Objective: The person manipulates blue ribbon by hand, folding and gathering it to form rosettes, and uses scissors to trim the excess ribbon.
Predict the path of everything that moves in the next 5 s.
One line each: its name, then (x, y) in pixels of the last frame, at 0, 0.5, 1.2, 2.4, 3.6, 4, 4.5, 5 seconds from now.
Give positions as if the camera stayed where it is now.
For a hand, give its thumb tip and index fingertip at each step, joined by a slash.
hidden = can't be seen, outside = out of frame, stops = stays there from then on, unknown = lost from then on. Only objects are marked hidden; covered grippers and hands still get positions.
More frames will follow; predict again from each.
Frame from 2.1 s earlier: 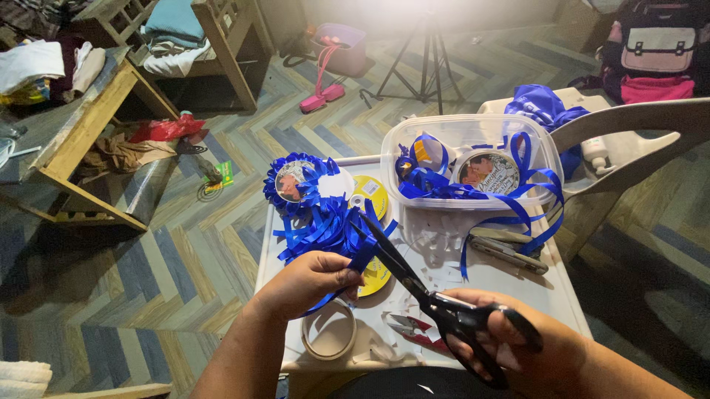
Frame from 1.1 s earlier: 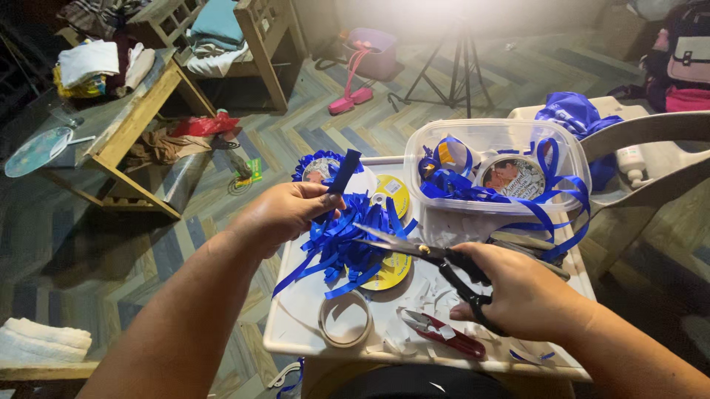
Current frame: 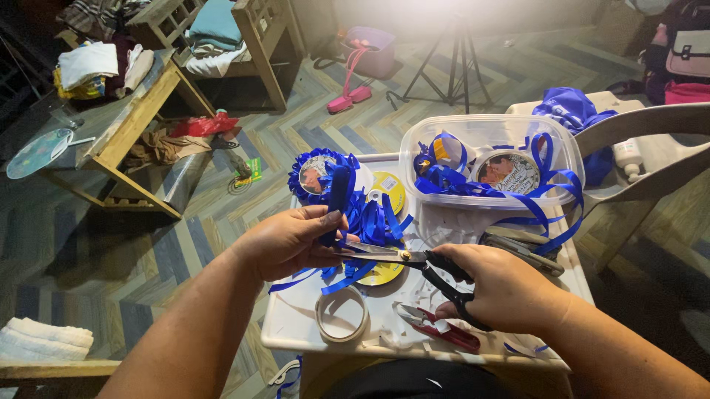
black scissors: (424, 262) (424, 263) (440, 246) (436, 246) (440, 279) (494, 271) (501, 275) (497, 278)
folded blue ribbon bundle: (338, 197) (341, 199) (331, 201) (350, 204) (343, 199) (361, 216) hidden hidden
long blue ribbon: (286, 284) (286, 284) (286, 284) (286, 284) (286, 284) (286, 284) (286, 284) (294, 233)
left hand: (333, 212)/(341, 224) (337, 213)/(344, 224) (330, 212)/(340, 217) (352, 218)/(366, 225) (344, 214)/(355, 222) (351, 207)/(334, 231) (312, 177)/(338, 194) (322, 206)/(354, 214)
right hand: (436, 315)/(429, 253) (439, 316)/(430, 256) (478, 291)/(463, 230) (472, 291)/(456, 229) (479, 317)/(451, 265) (497, 314)/(503, 266) (538, 324)/(525, 302) (344, 250)/(337, 237)

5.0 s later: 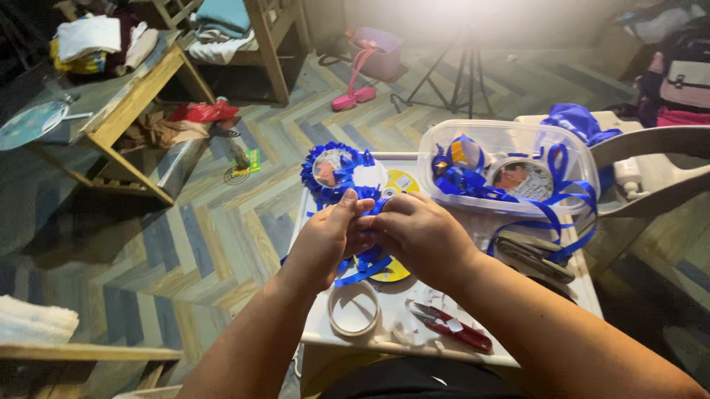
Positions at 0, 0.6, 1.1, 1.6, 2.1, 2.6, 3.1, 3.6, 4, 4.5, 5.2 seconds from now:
long blue ribbon: (374, 207) (410, 173) (423, 255) (307, 202) (295, 265) (313, 261) (444, 201) (381, 255) (372, 248) (266, 146) (306, 172)
left hand: (348, 194)/(375, 206) (239, 186)/(239, 179) (177, 246)/(180, 268) (139, 197)/(159, 211) (51, 118)/(64, 125) (185, 198)/(166, 182) (369, 228)/(385, 218) (360, 252)/(370, 246) (345, 232)/(348, 223) (256, 165)/(257, 157) (282, 179)/(288, 175)
right hand: (372, 238)/(368, 225) (626, 160)/(604, 160) unknown

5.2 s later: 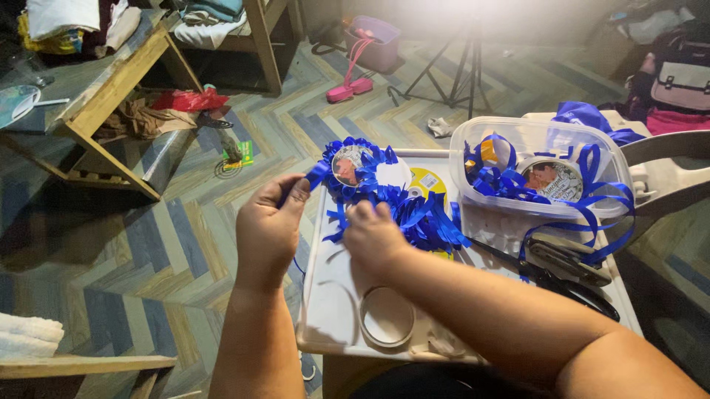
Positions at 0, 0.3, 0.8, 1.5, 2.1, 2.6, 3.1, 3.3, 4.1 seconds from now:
long blue ribbon: (316, 175) (332, 201) (368, 178) (409, 233) (402, 244) (411, 234) (419, 245) (411, 247) (403, 252)
left hand: (305, 184)/(309, 180) (322, 210)/(324, 203) (349, 173)/(358, 168) (382, 236)/(394, 238) (394, 231)/(393, 228) (404, 250)/(408, 240) (397, 249)/(408, 236) (395, 251)/(411, 236) (392, 241)/(395, 231)
right hand: (360, 251)/(358, 242) (392, 216)/(390, 201) (390, 191)/(381, 187) (440, 234)/(430, 232) (413, 235)/(404, 235) (424, 221)/(415, 217) (440, 211)/(415, 239) (421, 240)/(409, 248) (415, 255)/(408, 258)

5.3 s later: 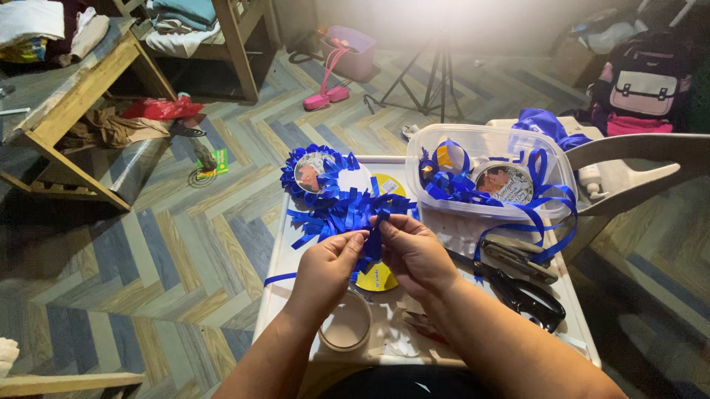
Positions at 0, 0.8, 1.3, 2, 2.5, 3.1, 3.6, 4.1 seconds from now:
long blue ribbon: (374, 238) (388, 242) (365, 243) (374, 241) (369, 244) (378, 242) (374, 266) (371, 268)
left hand: (363, 240)/(371, 236) (351, 249)/(359, 235) (341, 246)/(353, 231) (359, 254)/(365, 239) (374, 257)/(368, 240) (362, 261)/(363, 247) (351, 266)/(365, 253) (354, 265)/(365, 252)
right hand: (387, 224)/(378, 220) (416, 208)/(395, 216) (384, 252)/(379, 253) (379, 234)/(366, 231) (381, 231)/(374, 230) (405, 220)/(388, 218) (381, 262)/(373, 266) (381, 269)/(374, 275)

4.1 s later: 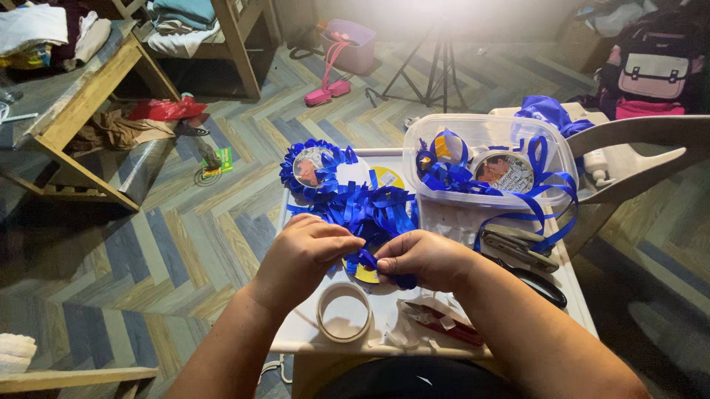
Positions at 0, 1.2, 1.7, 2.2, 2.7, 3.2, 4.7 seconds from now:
long blue ribbon: (368, 260) (380, 226) (377, 224) (378, 219) (382, 261) (367, 228) (378, 221)
left hand: (350, 258)/(360, 245) (357, 242)/(369, 237) (370, 246)/(377, 234) (375, 241)/(371, 239) (348, 251)/(363, 237) (345, 233)/(348, 220) (374, 242)/(370, 233)
right hand: (380, 261)/(373, 267) (386, 214)/(374, 211) (389, 209)/(375, 208) (388, 210)/(374, 207) (378, 238)/(368, 249) (390, 227)/(381, 228) (392, 208)/(380, 204)

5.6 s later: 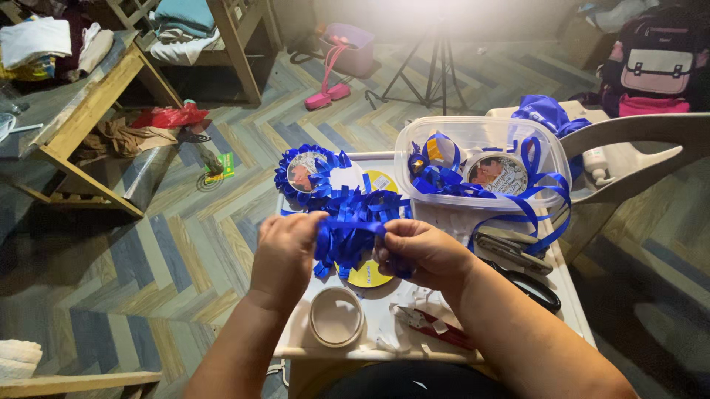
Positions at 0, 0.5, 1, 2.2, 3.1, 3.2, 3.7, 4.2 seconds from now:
long blue ribbon: (361, 228) (375, 231) (374, 228) (364, 249) (371, 238) (372, 238) (376, 226) (385, 280)
left hand: (321, 238)/(330, 220) (370, 251)/(375, 251) (386, 255)/(373, 239) (335, 256)/(349, 237) (362, 253)/(362, 241) (366, 254)/(367, 247) (371, 254)/(373, 251) (344, 273)/(357, 256)
right hand: (387, 237)/(378, 239) (388, 212)/(375, 210) (383, 213)/(371, 212) (381, 253)/(376, 259) (378, 226)/(369, 223) (377, 224)/(368, 223) (385, 222)/(380, 219) (368, 263)/(363, 271)

